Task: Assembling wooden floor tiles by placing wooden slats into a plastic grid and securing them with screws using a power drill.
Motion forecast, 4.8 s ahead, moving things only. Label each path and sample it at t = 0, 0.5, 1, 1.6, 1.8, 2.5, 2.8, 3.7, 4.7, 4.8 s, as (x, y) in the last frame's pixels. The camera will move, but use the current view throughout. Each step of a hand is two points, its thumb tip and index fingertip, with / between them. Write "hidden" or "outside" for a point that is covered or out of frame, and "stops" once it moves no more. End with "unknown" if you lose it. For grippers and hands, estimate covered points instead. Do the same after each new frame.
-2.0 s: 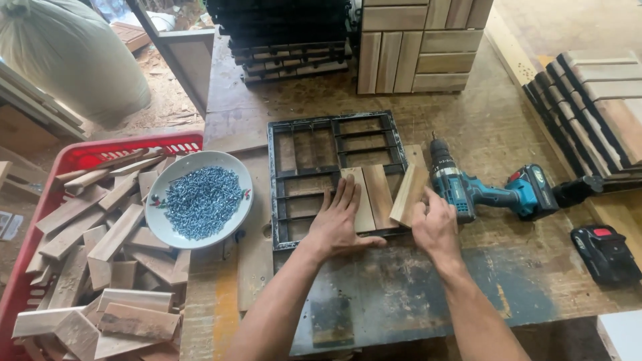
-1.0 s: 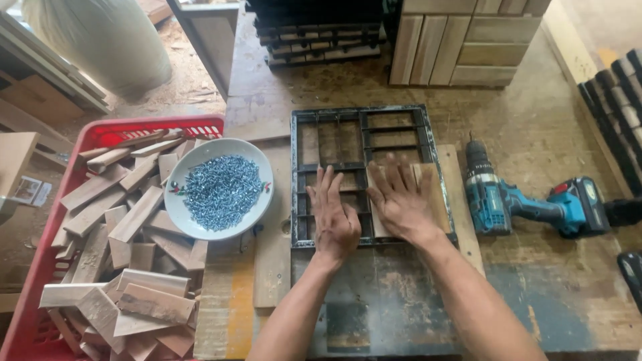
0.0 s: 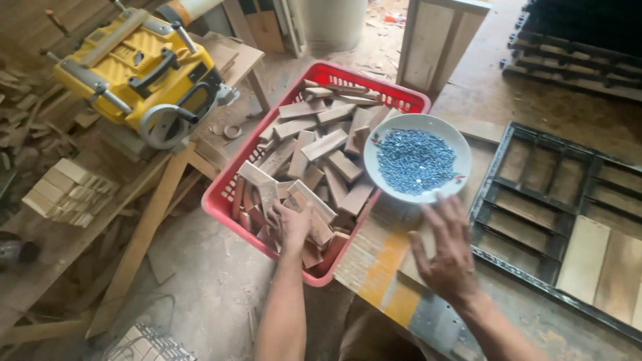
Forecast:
pale wooden slat: hidden hidden hidden (304, 217) (303, 211) (306, 193) (342, 199) (520, 204) stops
orange-brown wooden slat: hidden hidden (291, 196) (293, 200) (292, 196) (287, 200) (322, 199) (444, 242) (502, 245) (503, 242)
brown wooden slat: (309, 219) (291, 227) (284, 200) (286, 202) (279, 200) (274, 203) (299, 198) (431, 236) (488, 242) (488, 237)
left hand: (311, 202)/(273, 199) (302, 230)/(284, 221) (292, 223)/(281, 201) (278, 209)/(264, 204) (286, 212)/(281, 209) (299, 195)/(311, 197) (339, 201)/(341, 191) (450, 236)/(454, 223) (515, 238)/(512, 220) (516, 237)/(511, 218)
right hand: (409, 234)/(422, 203) (325, 223)/(323, 191) (315, 233)/(322, 217) (301, 255)/(307, 236) (289, 247)/(312, 216) (308, 224)/(321, 186) (338, 235)/(357, 198) (561, 229)/(522, 208) (516, 265)/(512, 237) (498, 275)/(505, 238)

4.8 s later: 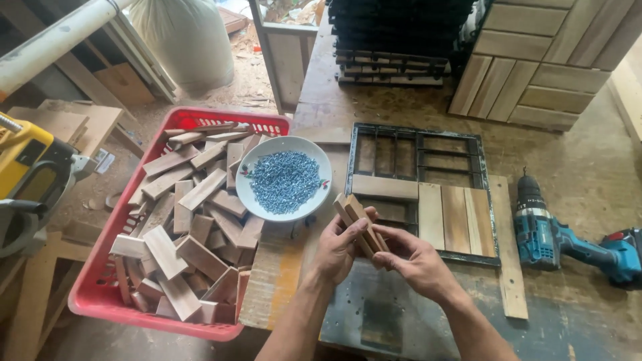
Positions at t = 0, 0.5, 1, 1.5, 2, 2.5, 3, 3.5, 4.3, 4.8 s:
orange-brown wooden slat: (366, 229) (376, 207) (373, 205) (389, 207) stops
brown wooden slat: (354, 229) (330, 240) (337, 243) (337, 242) (377, 240) (390, 229) stops
cream wooden slat: (164, 252) (164, 252) (164, 252) (164, 252) (164, 252) (164, 252) (164, 252) (166, 250) (256, 265) (306, 257)
tan wooden slat: hidden hidden hidden hidden hidden hidden hidden hidden (180, 322) (167, 292)
left hand: (369, 222)/(366, 206) (330, 225)/(329, 215) (337, 229)/(337, 216) (338, 231)/(336, 218) (346, 225)/(344, 205) (368, 259)/(356, 227) (368, 263)/(358, 226) (186, 253)/(155, 257) (203, 285)/(174, 273) (188, 292)/(200, 270)
right hand: (371, 258)/(370, 224) (398, 222)/(381, 209) (367, 219)/(360, 198) (383, 234)/(385, 204) (419, 244)/(395, 246) (401, 257)/(400, 229) (376, 214)/(392, 188) unknown

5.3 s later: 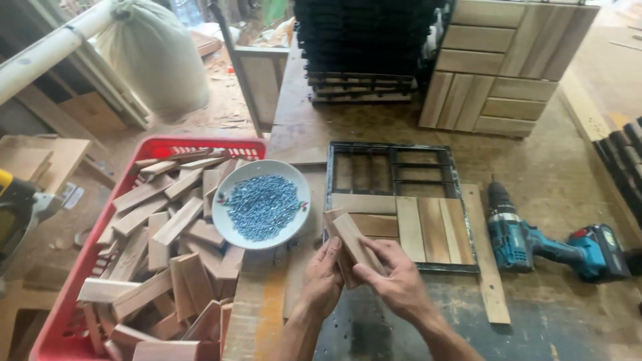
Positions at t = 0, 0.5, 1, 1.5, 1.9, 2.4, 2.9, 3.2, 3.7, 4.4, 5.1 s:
cream wooden slat: (358, 246) (420, 189) (425, 192) stops
tan wooden slat: (341, 251) (352, 233) (367, 231) (406, 194) (422, 172) (415, 175) (422, 181) stops
left hand: (335, 242)/(348, 233) (356, 223)/(361, 219) (368, 218)/(366, 211) (394, 199)/(384, 183) (421, 195)/(399, 171) (422, 193)/(397, 169) (418, 201)/(400, 179) (421, 227)/(403, 197) (424, 220)/(402, 191) (194, 306)/(187, 298) (132, 318)/(139, 304)
right hand: (358, 267)/(361, 232) (432, 195)/(421, 194) (398, 211)/(413, 187) (423, 209)/(422, 192) (435, 182)/(435, 170) (430, 178)/(423, 169) (419, 196)/(427, 176) (423, 211)/(430, 192) (430, 203)/(434, 188) (377, 249)/(400, 229) (240, 333)/(228, 298)

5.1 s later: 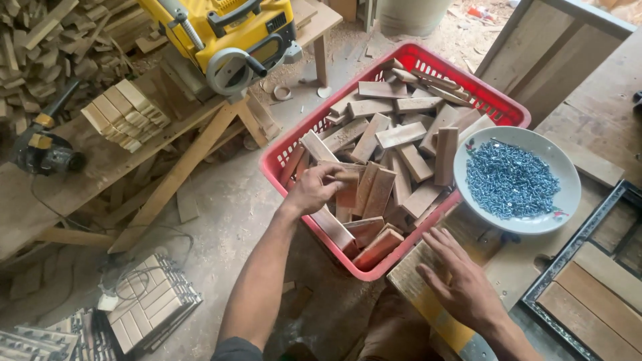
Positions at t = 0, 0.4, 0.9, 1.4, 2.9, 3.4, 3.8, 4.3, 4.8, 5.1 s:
warm brown wooden slat: (341, 174) (396, 215) (423, 223) (424, 218) (432, 220) (438, 216) (554, 259) outside outside outside
reddish-brown wooden slat: hidden hidden hidden (362, 187) (372, 180) (383, 193) (506, 238) outside outside outside
dark olive wooden slat: hidden hidden hidden (351, 184) (361, 175) (361, 192) (491, 229) (636, 300) outside outside
left hand: (343, 187)/(348, 180) (333, 178)/(327, 176) (343, 229)/(333, 228) (349, 192)/(349, 190) (384, 180)/(357, 168) (368, 176)/(395, 170) (509, 218)/(525, 214) outside outside outside
right hand: (419, 270)/(422, 233) (403, 232)/(395, 223) (432, 234)/(421, 231) (431, 233)/(421, 224) (434, 239)/(431, 223) (453, 230)/(440, 213) (579, 284)/(561, 256) outside outside outside

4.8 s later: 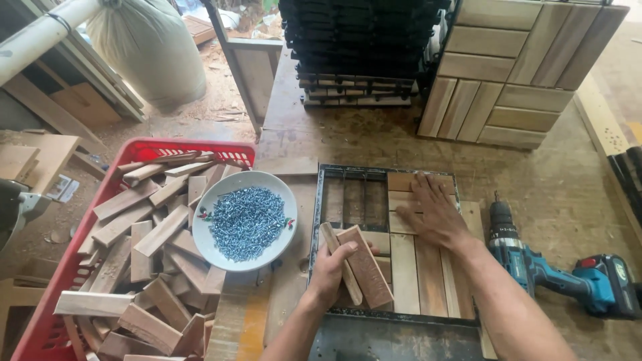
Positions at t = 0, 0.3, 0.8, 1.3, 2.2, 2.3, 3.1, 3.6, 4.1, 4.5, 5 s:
reddish-brown wooden slat: (365, 266) (364, 262) (344, 184) (331, 191) stops
dark olive wooden slat: (341, 263) (337, 262) (317, 275) (311, 276) (358, 188) (358, 191) (355, 190) (360, 196) stops
light beige wooden slat: hidden hidden hidden hidden hidden hidden hidden hidden (113, 346) (151, 325) outside
left hand: (354, 241)/(355, 233) (350, 250)/(362, 232) (323, 253)/(319, 242) (316, 253)/(315, 242) (344, 239)/(336, 214) (347, 239)/(337, 214) (357, 239)/(345, 212) (360, 277)/(345, 234) (283, 332)/(284, 320) (158, 302)/(130, 313) (98, 345)/(120, 327)
right hand: (398, 204)/(411, 177) (372, 257)/(380, 232) (345, 206)/(351, 192) (321, 220)/(331, 200) (349, 221)/(361, 207) (356, 218)/(361, 208) (348, 184)/(357, 167) (358, 252)/(359, 221) (333, 287)/(350, 251) (214, 345)/(211, 302) outside/(132, 326)

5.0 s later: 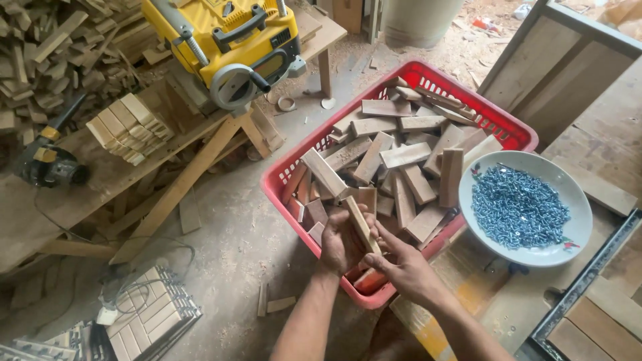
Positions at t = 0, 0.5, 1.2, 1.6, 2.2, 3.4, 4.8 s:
pale yellowish wooden slat: hidden hidden hidden (389, 214) (374, 202) outside outside
left hand: (346, 209)/(364, 209) (331, 197)/(364, 185) (407, 194)/(437, 196) (384, 198)/(388, 195) (357, 212)/(342, 189) outside outside
right hand: (367, 255)/(371, 215) (362, 264)/(379, 233) (390, 266)/(388, 254) (391, 260)/(391, 240) (381, 221)/(387, 215) (639, 314)/outside outside

